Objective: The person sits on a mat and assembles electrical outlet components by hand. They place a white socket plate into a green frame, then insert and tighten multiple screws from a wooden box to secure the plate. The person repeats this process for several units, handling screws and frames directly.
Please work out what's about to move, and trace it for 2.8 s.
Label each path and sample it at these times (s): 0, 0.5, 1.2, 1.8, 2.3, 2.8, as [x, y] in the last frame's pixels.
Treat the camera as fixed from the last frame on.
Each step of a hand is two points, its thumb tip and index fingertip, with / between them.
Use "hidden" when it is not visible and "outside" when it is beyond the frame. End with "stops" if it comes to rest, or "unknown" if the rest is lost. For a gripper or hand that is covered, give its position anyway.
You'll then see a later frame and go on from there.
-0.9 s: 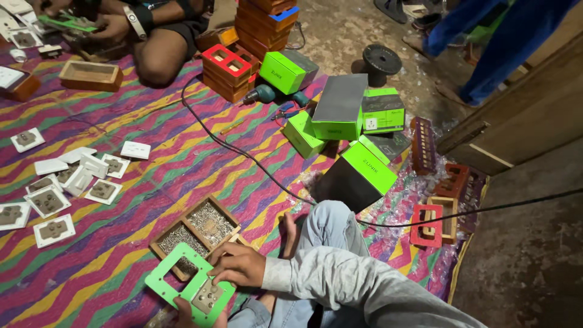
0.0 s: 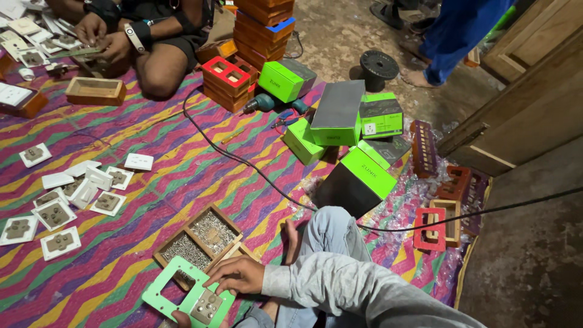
green frame with socket plate: [189, 295] [197, 285] [199, 285] [195, 287] [206, 279] [196, 291]
left hand: [174, 304]/[200, 277] [184, 285]/[206, 264] [189, 278]/[206, 261] [188, 282]/[196, 267] [212, 294]/[204, 275] [181, 305]/[202, 277]
right hand: [219, 287]/[208, 284] [217, 284]/[216, 280] [224, 281]/[216, 281] [214, 284]/[220, 280] [221, 275]/[226, 276] [214, 281]/[209, 274]

